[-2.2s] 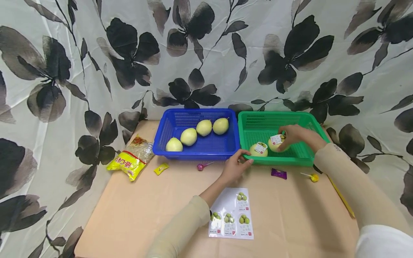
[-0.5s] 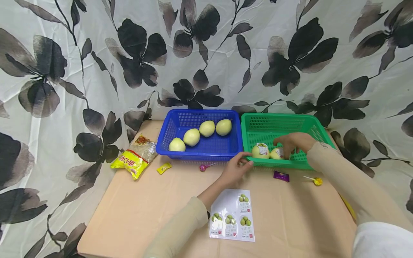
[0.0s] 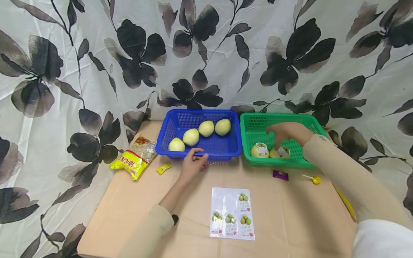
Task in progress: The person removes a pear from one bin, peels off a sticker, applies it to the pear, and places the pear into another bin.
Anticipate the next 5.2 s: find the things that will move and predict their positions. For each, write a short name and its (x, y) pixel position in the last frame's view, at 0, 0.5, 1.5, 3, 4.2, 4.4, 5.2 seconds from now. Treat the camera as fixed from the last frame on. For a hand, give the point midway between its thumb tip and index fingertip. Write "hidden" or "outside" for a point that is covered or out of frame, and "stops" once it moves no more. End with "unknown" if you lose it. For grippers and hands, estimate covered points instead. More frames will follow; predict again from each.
pale yellow pear: (177, 146) (177, 146) (178, 146) (180, 147) (177, 146) (176, 145) (200, 139)
left hand: (205, 154) (177, 154) stops
right hand: (269, 142) (213, 132) (178, 147) (185, 148) (178, 147) (176, 147) (199, 139)

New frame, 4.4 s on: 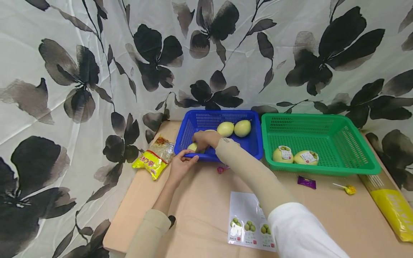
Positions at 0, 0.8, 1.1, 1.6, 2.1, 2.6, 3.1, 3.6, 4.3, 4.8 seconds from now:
pale yellow pear: (194, 148) (218, 143) (243, 161) (258, 184) stops
left hand: (195, 155) (195, 155) (195, 155) (194, 155) (194, 156) (195, 155) (195, 155) (197, 159) (234, 199) (236, 200)
right hand: (193, 150) (216, 143) (242, 161) (259, 185) (260, 185) (261, 184) (265, 181) (279, 193) (264, 207) (265, 208)

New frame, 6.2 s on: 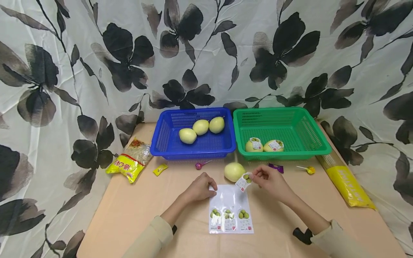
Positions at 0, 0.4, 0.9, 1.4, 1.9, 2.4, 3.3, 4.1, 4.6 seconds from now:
pale yellow pear: (234, 172) (235, 173) (234, 172) (234, 173) (235, 173) (235, 173) (236, 172) (241, 173) (262, 175)
pear label sticker: (243, 182) (237, 170) (237, 171) (236, 171) (237, 173) (236, 172) (237, 170) (242, 171) (263, 173)
left hand: (214, 194) (226, 173) (229, 173) (229, 172) (229, 173) (229, 172) (230, 172) (233, 170) (246, 154)
right hand: (251, 179) (245, 170) (244, 171) (244, 171) (246, 172) (243, 175) (236, 173) (238, 179) (262, 176)

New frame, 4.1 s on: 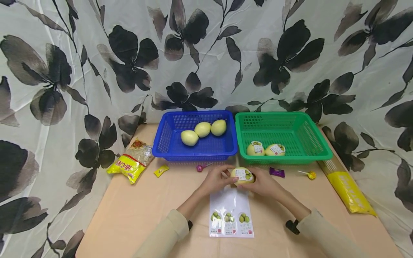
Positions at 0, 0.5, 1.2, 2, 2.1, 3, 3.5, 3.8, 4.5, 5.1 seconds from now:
pale yellow pear: (242, 176) (264, 179) (289, 139) (291, 142) (291, 144) (286, 150) stops
pear label sticker: (243, 174) (265, 177) (289, 134) (290, 140) (290, 143) (287, 151) (287, 151) hidden hidden (293, 150)
left hand: (235, 173) (248, 157) (249, 158) (248, 158) (248, 158) (248, 158) (248, 158) (244, 157) (183, 156) (174, 156)
right hand: (240, 182) (263, 180) (289, 140) (296, 142) (295, 144) (290, 152) (290, 151) (290, 149) (252, 132) (197, 133)

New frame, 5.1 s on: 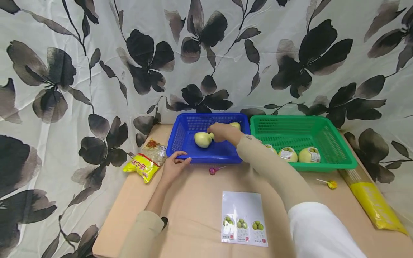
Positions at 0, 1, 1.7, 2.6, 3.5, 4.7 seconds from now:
pale yellow pear: (203, 140) (201, 142) (198, 147) (204, 148) (247, 178) (250, 181)
right hand: (211, 136) (197, 140) (196, 150) (203, 151) (250, 181) (250, 183)

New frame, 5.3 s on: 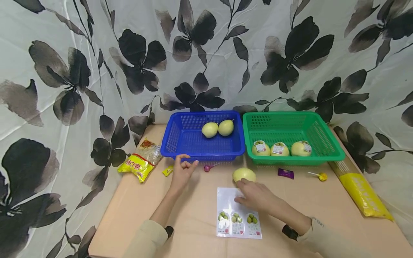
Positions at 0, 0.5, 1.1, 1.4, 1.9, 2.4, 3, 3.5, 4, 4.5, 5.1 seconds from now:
pear label sticker: (223, 222) (223, 222) (223, 222) (224, 224) (229, 222) (235, 221) (246, 173) stops
left hand: (194, 161) (219, 194) (220, 194) (221, 195) (221, 195) (221, 195) (231, 180) (238, 177) stops
right hand: (236, 195) (224, 214) (223, 217) (225, 221) (234, 233) (239, 213) (255, 175) (255, 177) (253, 178) (255, 178) (249, 173)

